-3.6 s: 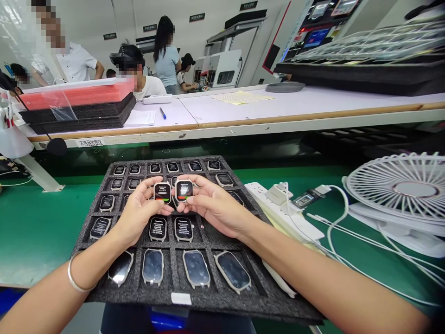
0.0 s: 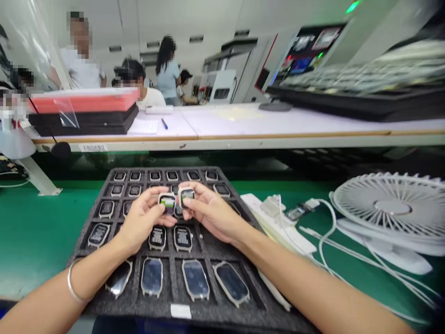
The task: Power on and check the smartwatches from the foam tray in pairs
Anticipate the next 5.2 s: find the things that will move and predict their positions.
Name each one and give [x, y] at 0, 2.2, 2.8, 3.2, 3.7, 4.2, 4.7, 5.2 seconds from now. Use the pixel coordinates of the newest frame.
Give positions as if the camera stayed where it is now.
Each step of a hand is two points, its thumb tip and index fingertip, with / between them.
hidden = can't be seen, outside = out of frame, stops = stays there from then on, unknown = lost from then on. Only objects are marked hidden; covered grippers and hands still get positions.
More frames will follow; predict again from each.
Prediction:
silver square smartwatch: [167, 201] [160, 197] [160, 171] [140, 46] [134, 30] [140, 64] [154, 134] [157, 181]
silver square smartwatch: [187, 197] hidden [192, 171] [185, 57] [178, 23] [184, 59] [184, 135] [176, 182]
left hand: [170, 201]/[167, 188] [160, 190]/[163, 185] [158, 160]/[159, 155] [145, 68]/[138, 17] [148, 57]/outside [160, 86]/[138, 38] [171, 147]/[155, 113] [167, 189]/[158, 171]

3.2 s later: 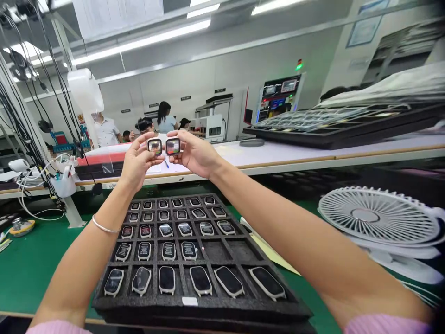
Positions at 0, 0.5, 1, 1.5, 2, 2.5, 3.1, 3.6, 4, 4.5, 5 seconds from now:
silver square smartwatch: [154, 146] [152, 139] [154, 151] [162, 177] [166, 207] [170, 210] [171, 211] [162, 206] [166, 209] [168, 212] [209, 227]
silver square smartwatch: [173, 146] [168, 137] [172, 149] [178, 177] [180, 207] [183, 210] [184, 212] [186, 207] [184, 210] [191, 212] [222, 202]
left hand: [157, 153]/[153, 135] [158, 148]/[149, 128] [164, 159]/[153, 140] [172, 184]/[162, 166] [174, 212]/[167, 200] [174, 214]/[170, 203] [173, 215]/[170, 204] [160, 204]/[159, 198] [162, 206]/[164, 199] [170, 209]/[167, 203] [213, 240]/[204, 223]
right hand: [174, 134]/[170, 135] [173, 150]/[165, 129] [173, 159]/[166, 141] [179, 186]/[174, 168] [181, 212]/[175, 201] [184, 215]/[179, 204] [185, 216]/[180, 205] [187, 203]/[183, 200] [186, 205]/[180, 201] [184, 208]/[184, 207] [222, 214]/[212, 193]

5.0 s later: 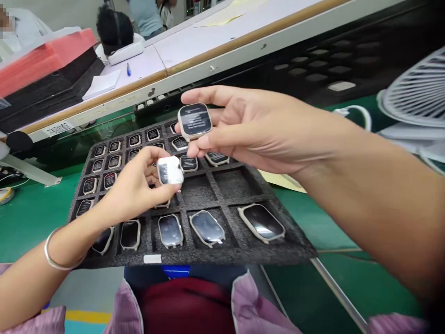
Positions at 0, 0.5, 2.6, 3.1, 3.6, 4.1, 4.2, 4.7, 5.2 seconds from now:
silver square smartwatch: [170, 171] [201, 189] hidden hidden hidden hidden hidden hidden hidden
silver square smartwatch: [195, 121] [233, 181] hidden hidden hidden hidden hidden hidden hidden
silver square smartwatch: [102, 240] hidden [140, 169] [135, 172] [134, 172] [134, 174] stops
silver square smartwatch: [130, 233] [130, 233] [129, 176] [112, 177] stops
left hand: [179, 186]/[169, 163] [189, 209]/[183, 173] [125, 181]/[124, 165] [124, 179]/[122, 162] [124, 179]/[122, 159] [124, 181]/[121, 163] stops
right hand: [193, 144]/[178, 106] [236, 192]/[217, 163] [130, 177]/[136, 163] [126, 177]/[120, 163] [126, 179]/[118, 162] [123, 183]/[120, 164] stops

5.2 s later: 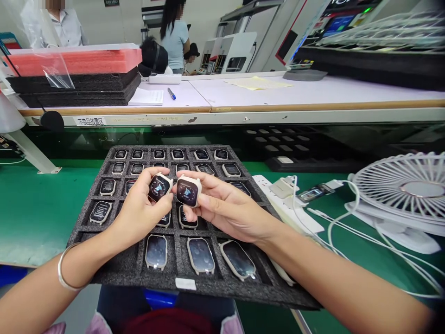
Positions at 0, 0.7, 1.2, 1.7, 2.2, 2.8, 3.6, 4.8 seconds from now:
silver square smartwatch: [159, 187] [158, 187] [158, 185] [163, 181] [168, 184] [168, 186] stops
silver square smartwatch: [188, 191] [186, 190] [189, 187] [190, 179] [192, 181] [193, 183] stops
left hand: [173, 195]/[168, 174] [172, 194]/[169, 174] [175, 190]/[167, 172] [166, 174]/[160, 164] [170, 183]/[167, 171] [169, 190]/[168, 176] [177, 193]/[170, 176] [170, 190]/[171, 178]
right hand: [196, 198]/[178, 176] [195, 195]/[176, 176] [200, 192]/[177, 174] [193, 176]/[183, 166] [192, 186]/[186, 170] [190, 184]/[185, 172] [187, 193]/[185, 172] [191, 194]/[184, 175]

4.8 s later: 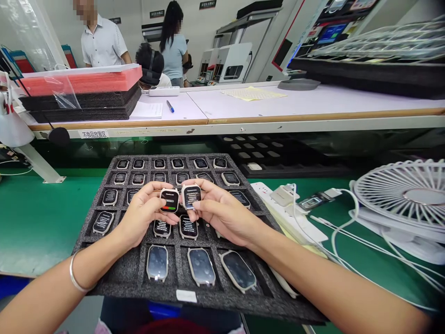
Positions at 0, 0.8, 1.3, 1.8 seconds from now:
right hand: [190, 205]/[183, 186] [193, 210]/[183, 186] [187, 204]/[182, 185] [186, 197]/[183, 186]

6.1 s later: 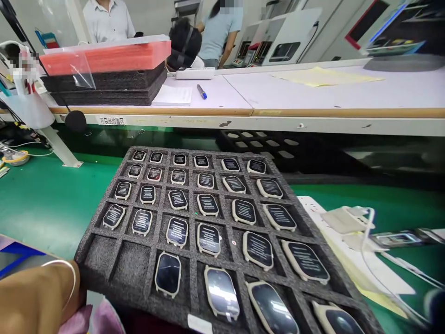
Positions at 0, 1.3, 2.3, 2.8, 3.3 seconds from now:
silver square smartwatch: hidden [146, 227] [193, 202] [194, 207] [192, 191]
silver square smartwatch: hidden [317, 203] [224, 203] [229, 207] [224, 196]

